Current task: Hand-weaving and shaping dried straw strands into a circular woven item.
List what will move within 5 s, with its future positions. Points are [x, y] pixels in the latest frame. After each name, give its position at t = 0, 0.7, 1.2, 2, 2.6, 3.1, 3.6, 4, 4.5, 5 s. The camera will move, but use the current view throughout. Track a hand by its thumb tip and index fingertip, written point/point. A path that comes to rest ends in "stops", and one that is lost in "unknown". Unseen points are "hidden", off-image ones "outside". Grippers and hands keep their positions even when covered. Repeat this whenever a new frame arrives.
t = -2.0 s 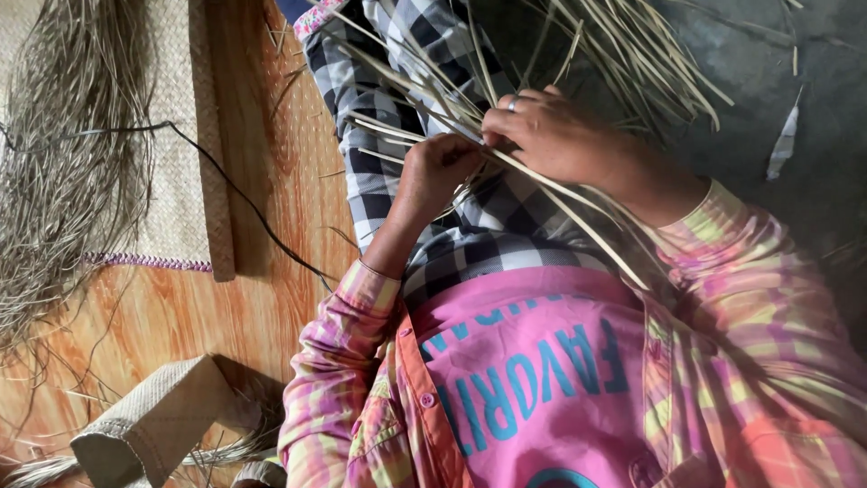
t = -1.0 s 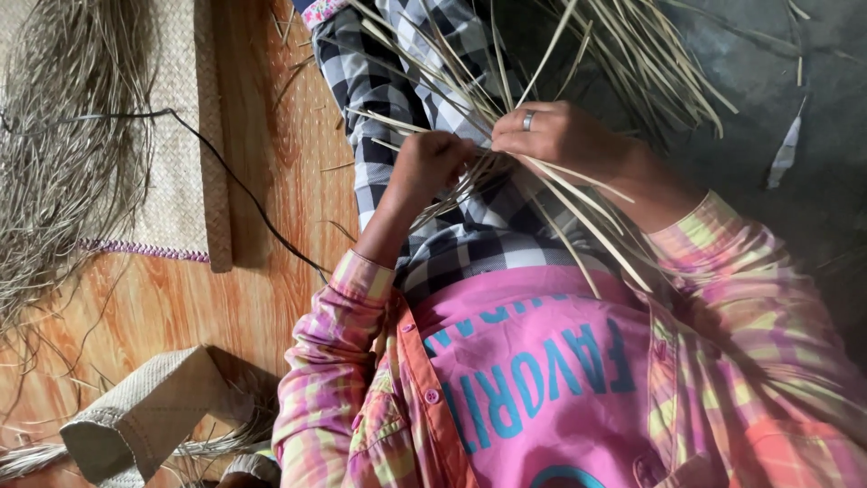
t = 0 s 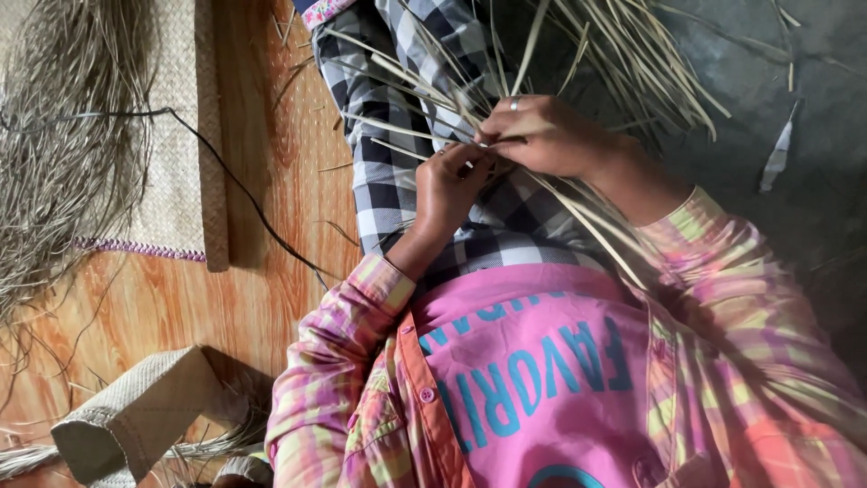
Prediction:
left hand: [485, 160]/[486, 157] [487, 161]/[488, 145] [490, 139]/[495, 139] [495, 138]/[483, 146] [476, 140]/[472, 147] [499, 153]/[472, 183] [494, 163]/[487, 169] [498, 165]/[490, 172] [497, 158]/[488, 173] [459, 155]/[477, 168]
right hand: [489, 146]/[485, 145] [508, 131]/[488, 134] [515, 148]/[503, 147] [511, 160]/[515, 163] [499, 189]/[536, 150] [503, 198]/[508, 185] [592, 66]/[585, 68] [578, 28]/[581, 32] [668, 22]/[645, 21] [499, 131]/[495, 132]

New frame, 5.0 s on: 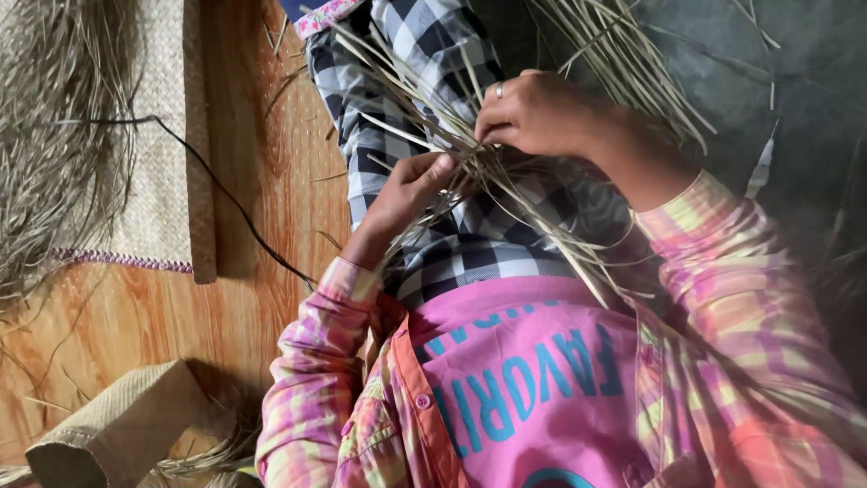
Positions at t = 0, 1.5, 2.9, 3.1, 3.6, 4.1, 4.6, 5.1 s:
left hand: [449, 161]/[467, 174] [446, 154]/[448, 148] [462, 165]/[463, 160] [460, 163]/[461, 155] [472, 162]/[467, 161] [471, 167]/[470, 160] [470, 161]/[469, 155] [464, 172]/[466, 158]
right hand: [488, 138]/[484, 139] [461, 127]/[464, 128] [473, 139]/[471, 138] [472, 136]/[487, 132] [490, 154]/[489, 143] [480, 164]/[473, 165] [481, 162]/[474, 172] [483, 155]/[491, 151]

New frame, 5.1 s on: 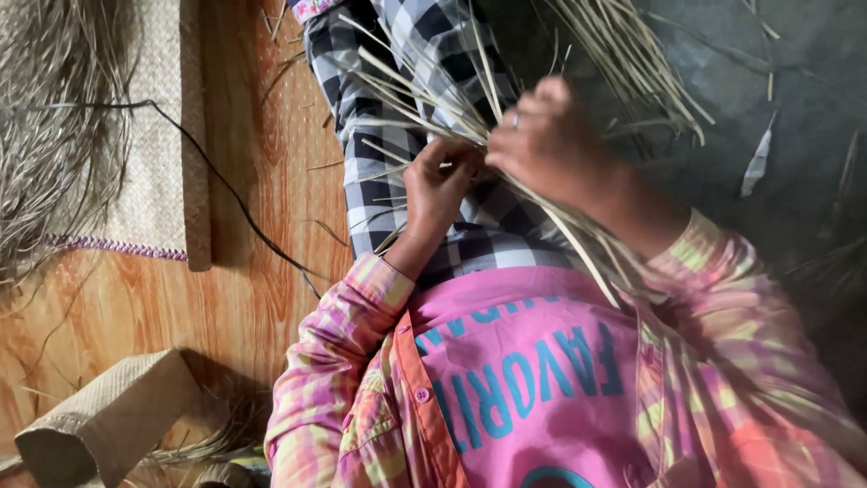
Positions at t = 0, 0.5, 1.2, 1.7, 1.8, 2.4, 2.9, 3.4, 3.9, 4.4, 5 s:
left hand: [469, 166]/[472, 151] [462, 151]/[463, 161] [485, 163]/[465, 150] [482, 164]/[460, 151] [483, 161]/[459, 149] [490, 165]/[469, 160] [491, 163]/[469, 159] [463, 145]/[456, 150] [453, 175]/[449, 158] [462, 162]/[462, 145] [471, 163]/[473, 141]
right hand: [490, 148]/[498, 145] [492, 195]/[493, 200] [531, 144]/[515, 137] [525, 144]/[499, 144] [517, 149]/[494, 152] [505, 154]/[473, 160] [509, 157]/[478, 157] [488, 192]/[482, 165] [502, 160]/[485, 163] [487, 157]/[485, 151] [500, 144]/[496, 142]

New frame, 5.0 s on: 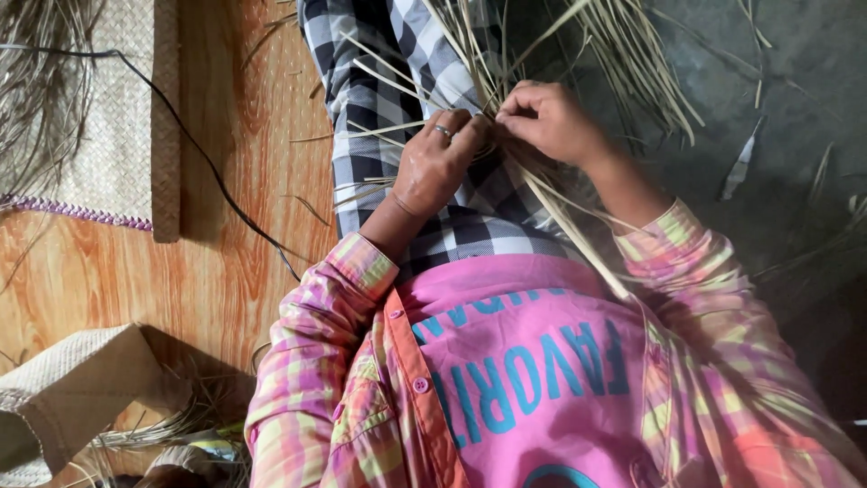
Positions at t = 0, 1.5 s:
left hand: [478, 141]/[484, 117] [474, 130]/[467, 134]

